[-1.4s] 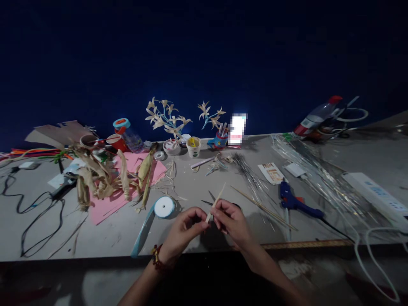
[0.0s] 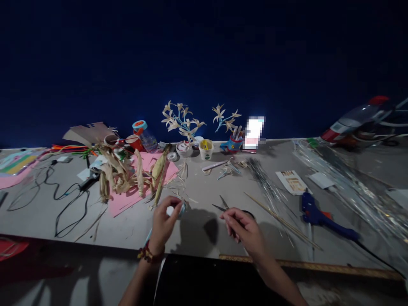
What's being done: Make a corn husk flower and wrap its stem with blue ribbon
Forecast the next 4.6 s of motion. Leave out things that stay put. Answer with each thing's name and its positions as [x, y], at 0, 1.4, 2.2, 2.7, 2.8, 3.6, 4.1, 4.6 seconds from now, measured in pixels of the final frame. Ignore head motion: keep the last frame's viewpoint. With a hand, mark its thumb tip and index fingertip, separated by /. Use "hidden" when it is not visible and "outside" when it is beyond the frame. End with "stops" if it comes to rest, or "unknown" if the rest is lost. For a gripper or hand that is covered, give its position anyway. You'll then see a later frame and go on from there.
narrow pale corn husk strip: [223, 217] [216, 223] [224, 225] [226, 227] [227, 226] [204, 239] [215, 225] [220, 221]
long dried corn husk: [140, 173] [148, 181] [167, 188] stops
left hand: [181, 202]/[181, 204] [151, 197]/[152, 197] [137, 174]/[141, 175] [146, 166]/[144, 164] [143, 167]/[144, 169] [209, 231]/[210, 242] [213, 233]/[210, 239] [214, 236]/[209, 241]
right hand: [224, 214]/[222, 220] [215, 221]/[217, 228] [222, 223]/[223, 230] [225, 224]/[226, 232] [226, 224]/[226, 231] [209, 218]/[209, 222] [213, 216]/[220, 223] [222, 211]/[228, 221]

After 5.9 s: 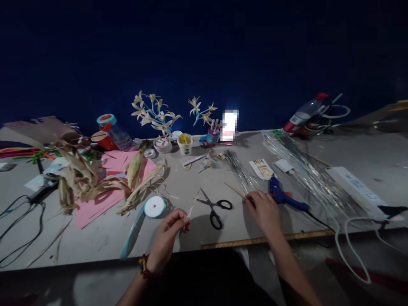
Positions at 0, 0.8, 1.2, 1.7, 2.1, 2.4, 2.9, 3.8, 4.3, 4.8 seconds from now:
narrow pale corn husk strip: [191, 212] [189, 215] [189, 219] [192, 222] [194, 225] [197, 224] [188, 217] [189, 219] [199, 229] [197, 222]
wooden skewer: [245, 198] [212, 225] [208, 232] [209, 234] [208, 237] [213, 234] [211, 233] [211, 232] [212, 236] [215, 228]
left hand: [189, 217]/[187, 223] [194, 220]/[193, 227] [192, 220]/[191, 227] [192, 222]/[192, 227] [193, 225]/[192, 229] [192, 224]/[191, 229] [196, 222]/[194, 225] [195, 223]/[193, 226] [193, 229]/[192, 233] [193, 222]/[192, 225]
right hand: [249, 196]/[248, 199] [196, 219]/[200, 231] [194, 217]/[198, 234] [196, 218]/[199, 235] [197, 220]/[200, 239] [206, 219]/[213, 239] [196, 221]/[203, 238] [196, 223]/[202, 238] [205, 222]/[212, 244] [202, 222]/[204, 232]

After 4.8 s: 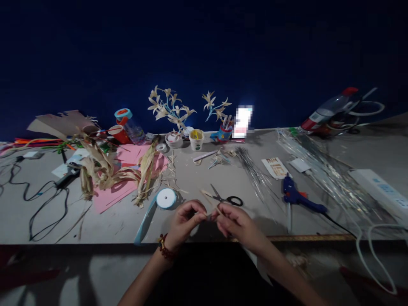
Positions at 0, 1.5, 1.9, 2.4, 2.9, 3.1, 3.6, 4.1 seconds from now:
narrow pale corn husk strip: [209, 214] [214, 220] [215, 217] [203, 204] [206, 211] [206, 211] [191, 200] [191, 199]
wooden skewer: [229, 220] [236, 225] [247, 221] [261, 201] stops
black-handled scissors: [221, 199] [221, 199] [221, 199] [221, 199] [221, 199] [221, 199] [223, 202] [225, 208]
left hand: [205, 214]/[204, 217] [199, 216]/[198, 220] [198, 214]/[197, 217] [200, 210]/[200, 212] [204, 214]/[204, 210] [207, 214]/[204, 215] [193, 203]/[191, 205] [191, 199]/[188, 199]
right hand: [215, 214]/[215, 224] [231, 218]/[241, 240] [242, 206]/[243, 230] [241, 201]/[236, 199] [210, 216]/[211, 219] [210, 220]/[210, 221] [233, 212]/[235, 206] [231, 213]/[230, 214]

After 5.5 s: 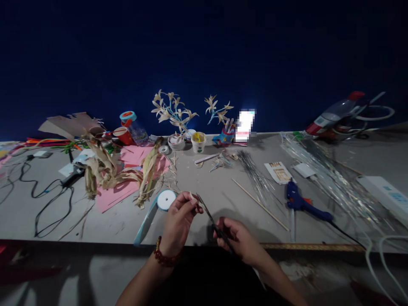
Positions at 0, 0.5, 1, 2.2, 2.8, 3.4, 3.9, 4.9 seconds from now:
narrow pale corn husk strip: [193, 198] [193, 198] [194, 199] [207, 219] [203, 204] [202, 203] [202, 203] [204, 217]
black-handled scissors: [214, 224] [215, 224] [220, 219] [227, 194] [212, 222] [211, 220] [212, 221] [222, 227]
left hand: [197, 199]/[193, 201] [199, 200]/[194, 202] [199, 200]/[194, 202] [209, 216]/[208, 220] [203, 207]/[201, 211] [202, 206]/[201, 211] [202, 206]/[199, 209] [205, 219]/[198, 220]
right hand: [214, 238]/[218, 234] [214, 235]/[221, 238] [219, 232]/[222, 230] [211, 213]/[219, 204] [205, 237]/[213, 233] [204, 236]/[215, 234] [205, 234]/[216, 235] [218, 238]/[228, 236]

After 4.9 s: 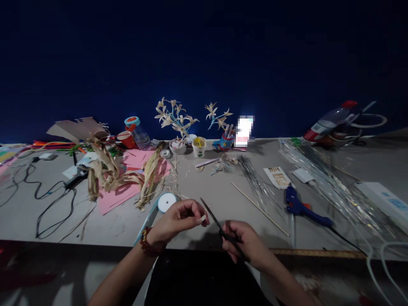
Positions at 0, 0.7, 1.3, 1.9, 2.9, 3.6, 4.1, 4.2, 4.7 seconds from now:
narrow pale corn husk strip: [203, 218] [213, 212] [205, 206] [209, 206] [208, 207] [208, 207] [207, 207] [207, 207] [210, 215]
black-handled scissors: [221, 229] [237, 208] [227, 208] [221, 230] [220, 231] [220, 232] [219, 231] [219, 231] [227, 208]
left hand: [204, 220]/[198, 221] [195, 202]/[197, 204] [205, 209]/[206, 214] [209, 212]/[208, 218] [210, 211]/[206, 216] [210, 210]/[206, 215] [210, 209]/[206, 214] [210, 209]/[205, 214] [210, 213]/[207, 218]
right hand: [217, 240]/[227, 239] [214, 216]/[223, 211] [212, 224]/[218, 219] [216, 245]/[226, 245] [213, 245]/[226, 248] [214, 245]/[227, 248] [214, 243]/[226, 247] [214, 242]/[226, 247] [213, 224]/[219, 216]

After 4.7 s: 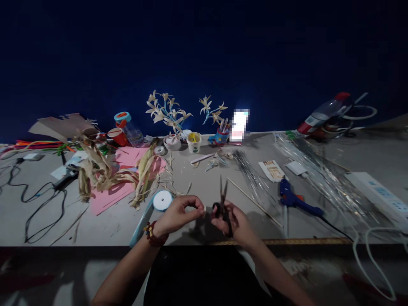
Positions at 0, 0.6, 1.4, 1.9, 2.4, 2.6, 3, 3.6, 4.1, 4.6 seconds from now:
narrow pale corn husk strip: [206, 212] [209, 208] [208, 213] [206, 207] [200, 200] [199, 200] [198, 201] [198, 201] [211, 213] [210, 218]
black-handled scissors: [222, 204] [233, 193] [230, 197] [233, 199] [219, 221] [217, 221] [218, 222] [220, 225] [230, 208] [234, 201]
left hand: [206, 210]/[202, 214] [201, 201]/[200, 208] [206, 208]/[203, 210] [208, 207]/[205, 207] [204, 202]/[200, 204] [204, 202]/[201, 204] [204, 202]/[200, 205] [204, 203]/[199, 206] [213, 210]/[208, 212] [210, 217]/[208, 221]
right hand: [209, 220]/[215, 212] [215, 203]/[219, 197] [210, 213]/[217, 204] [208, 209]/[216, 204] [215, 240]/[220, 235] [212, 242]/[220, 236] [212, 242]/[222, 236] [212, 240]/[228, 237] [212, 217]/[216, 210] [211, 216]/[217, 207]

